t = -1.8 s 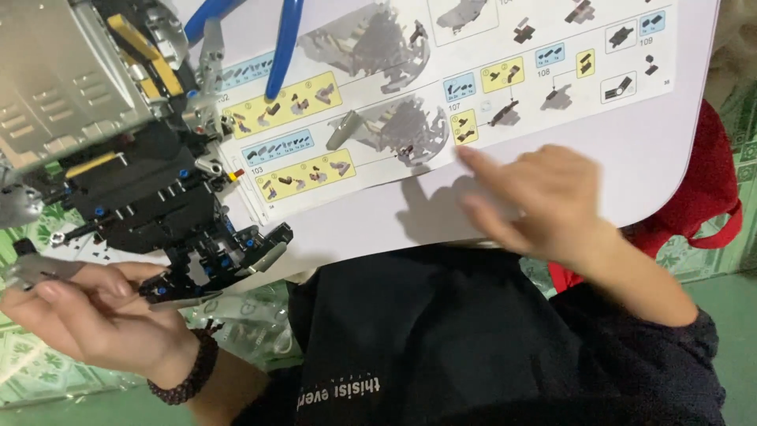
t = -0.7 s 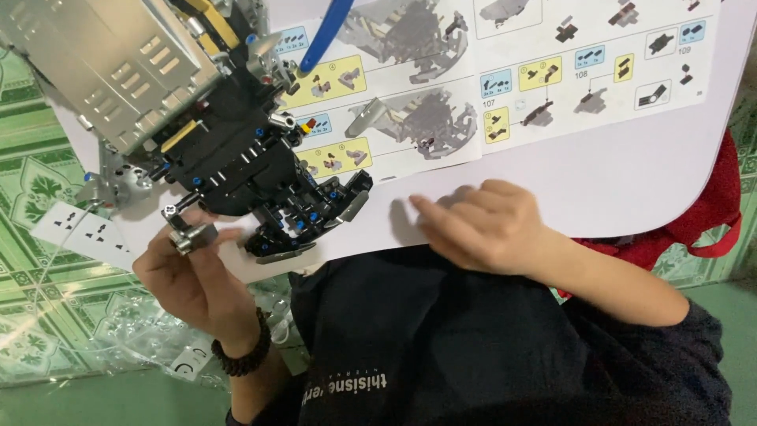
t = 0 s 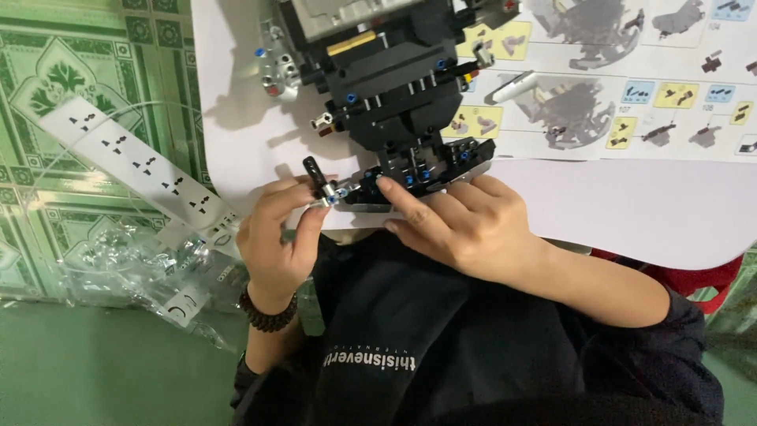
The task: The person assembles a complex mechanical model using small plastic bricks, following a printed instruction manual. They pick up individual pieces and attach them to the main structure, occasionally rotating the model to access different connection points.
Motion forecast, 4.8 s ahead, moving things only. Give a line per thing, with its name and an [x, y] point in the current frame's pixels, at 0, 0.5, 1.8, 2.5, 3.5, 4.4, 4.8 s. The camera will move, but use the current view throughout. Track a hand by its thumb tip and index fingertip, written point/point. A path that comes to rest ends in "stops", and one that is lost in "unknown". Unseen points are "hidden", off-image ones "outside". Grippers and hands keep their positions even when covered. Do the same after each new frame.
small silver and black brick subassembly: [326, 192] [334, 205] [319, 193] [312, 175] [309, 166] [433, 262] [444, 258]
left hand: [319, 199]/[305, 194] [317, 205]/[315, 204] [320, 201]/[329, 192] [314, 199]/[303, 187] [294, 179]/[288, 175] [404, 268]/[407, 259] [353, 181]/[351, 148]
right hand: [398, 221]/[382, 189] [396, 202]/[375, 180] [386, 192]/[376, 161] [405, 211]/[406, 183] [381, 198]/[368, 192] [451, 275]/[444, 255] [455, 266]/[449, 248]

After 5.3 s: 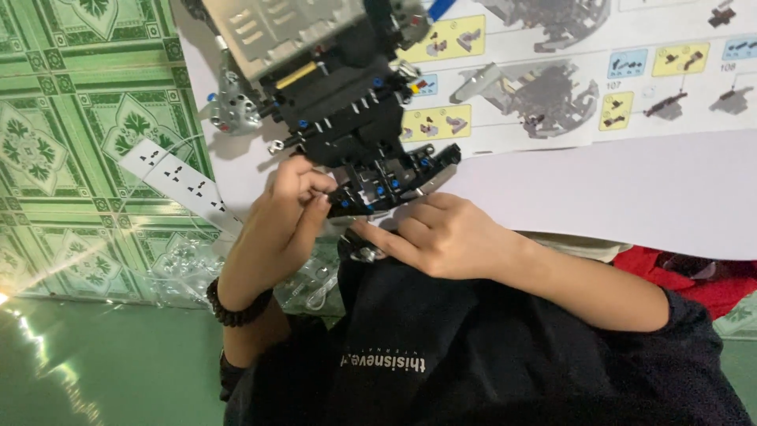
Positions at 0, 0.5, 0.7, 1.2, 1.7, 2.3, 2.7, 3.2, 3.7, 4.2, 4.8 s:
large black and silver brick model: [322, 85] [330, 80] [325, 87] [330, 84] [331, 79] [336, 81] [333, 84] [333, 84] [336, 83] [333, 86] [346, 85]
small silver and black brick subassembly: [363, 248] [371, 242] [374, 242] [393, 237] [402, 237] [418, 211] [419, 204] [421, 209] [505, 137] [494, 118] [512, 125]
left hand: [323, 196]/[318, 166] [338, 220]/[331, 172] [350, 222]/[330, 180] [375, 200]/[364, 166] [376, 199]/[363, 171] [388, 205]/[370, 174] [390, 200]/[364, 172] [380, 199]/[365, 174] [388, 201]/[359, 179] [383, 203]/[355, 186] [449, 183]/[425, 142]
right hand: [381, 241]/[368, 226] [392, 233]/[371, 221] [391, 242]/[374, 219] [407, 243]/[395, 219] [413, 243]/[405, 222] [430, 221]/[422, 198] [432, 215]/[421, 193] [432, 219]/[422, 197] [516, 165]/[511, 146] [510, 142]/[506, 119] [534, 140]/[525, 133]

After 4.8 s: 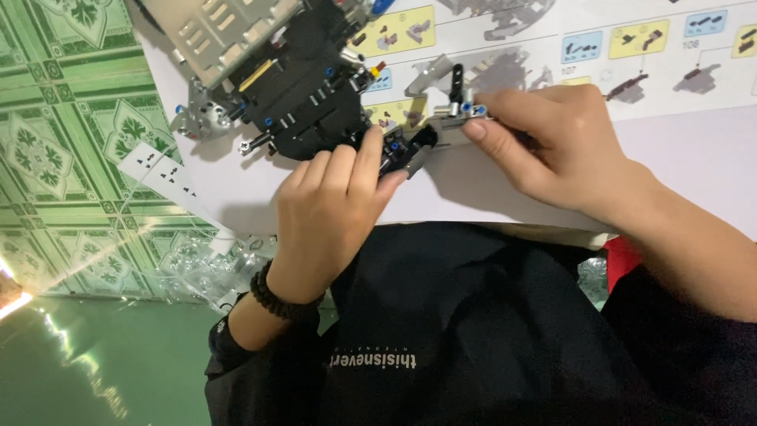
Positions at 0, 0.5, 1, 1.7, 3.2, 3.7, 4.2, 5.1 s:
large black and silver brick model: [284, 77] [283, 71] [284, 69] [282, 69] [268, 77] [270, 78] [274, 93] [310, 107]
small silver and black brick subassembly: [457, 109] [460, 117] [448, 133] [420, 196] [410, 216] [409, 217] [412, 221] [379, 249]
left hand: [402, 172]/[372, 131] [398, 156]/[382, 129] [398, 155]/[381, 127] [386, 168]/[378, 136] [393, 171]/[360, 166] [375, 157]/[364, 163] [357, 197]/[339, 159] [332, 247]/[304, 169]
right hand: [477, 123]/[472, 116] [478, 136]/[477, 132] [468, 152]/[460, 136] [437, 206]/[420, 178] [427, 208]/[417, 194] [426, 213]/[417, 196] [428, 221]/[409, 200] [396, 254]/[380, 224]

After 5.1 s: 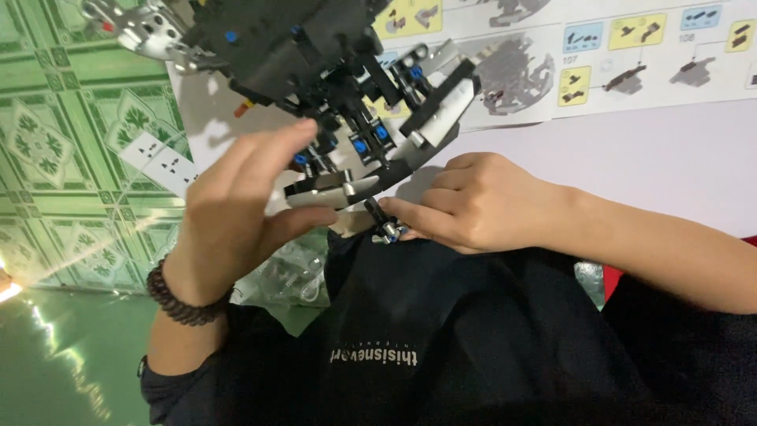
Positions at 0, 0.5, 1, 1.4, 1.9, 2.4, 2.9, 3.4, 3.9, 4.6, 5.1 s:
large black and silver brick model: [325, 71] [312, 26] [309, 41] [312, 53] [317, 51] [313, 52] [304, 54] [315, 34] stops
small silver and black brick subassembly: [384, 226] [404, 239] [410, 198] [410, 190] [410, 190] [407, 189] [409, 194] [410, 205] [399, 212] [333, 194] [339, 175]
left hand: [338, 221]/[313, 140] [321, 198]/[286, 86] [375, 207]/[356, 143] [395, 194]/[365, 135] [377, 178]/[359, 145] [374, 174]/[355, 151] [363, 169]/[345, 151] [362, 189]/[340, 143] [410, 226]/[384, 170] [356, 211]/[324, 157] [352, 176]/[338, 156]
right hand: [401, 233]/[387, 200] [422, 218]/[401, 198] [436, 184]/[404, 174] [434, 181]/[409, 165] [430, 179]/[410, 163] [436, 170]/[412, 163] [438, 168]/[409, 165] [434, 183]/[411, 182] [412, 208]/[408, 189] [427, 211]/[421, 200] [510, 193]/[493, 188]

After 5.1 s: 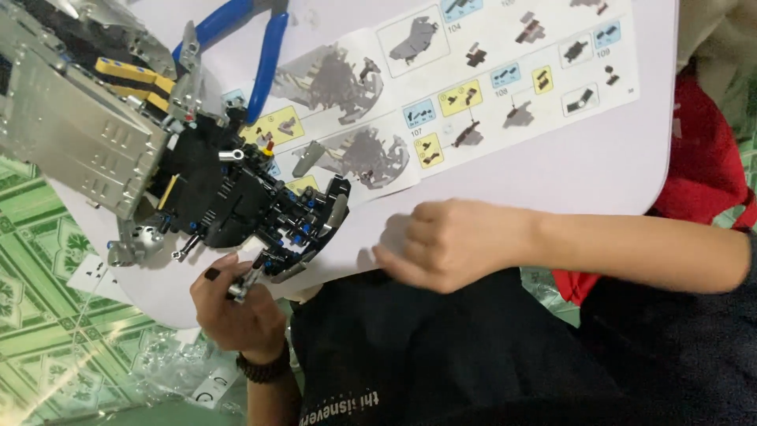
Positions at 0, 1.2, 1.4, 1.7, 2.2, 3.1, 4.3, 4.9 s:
small silver and black brick subassembly: [241, 284] [253, 261] [252, 261] [241, 274] [239, 273] [246, 269] [267, 281] [271, 278]
left hand: [254, 282]/[237, 267] [266, 263]/[225, 276] [265, 262]/[227, 272] [259, 275]/[230, 281] [256, 271]/[236, 292] [258, 272]/[223, 276] [266, 285]/[253, 282] [268, 287]/[255, 286]
right hand: [398, 256]/[382, 256] [396, 167]/[382, 158] [397, 167]/[382, 158] [400, 167]/[385, 155] [402, 172]/[385, 156] [401, 171]/[384, 155] [362, 248]/[343, 238] [335, 260]/[312, 254]

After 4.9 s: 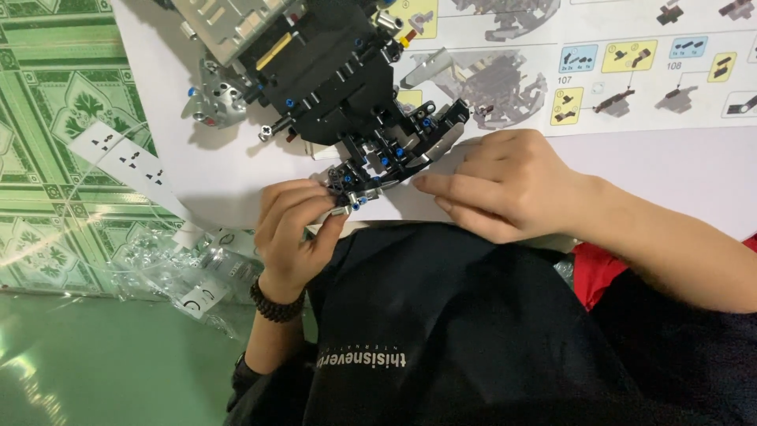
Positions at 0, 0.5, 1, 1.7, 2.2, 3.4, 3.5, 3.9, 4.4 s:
small silver and black brick subassembly: [349, 200] [339, 201] [340, 203] [328, 201] stops
left hand: [343, 209]/[330, 203] [341, 204]/[326, 204] [326, 198]/[321, 196] [305, 180]/[318, 189] [312, 185]/[320, 191] [319, 188]/[325, 193] [317, 190]/[324, 191] [314, 192]/[323, 190] [311, 192]/[315, 192]
right hand: [448, 198]/[417, 186] [428, 219]/[418, 210] [428, 223]/[417, 212] [417, 220]/[403, 207] [395, 223]/[364, 183] [472, 199]/[428, 166] [458, 201]/[420, 161] [442, 202]/[407, 160] [496, 211]/[454, 215]

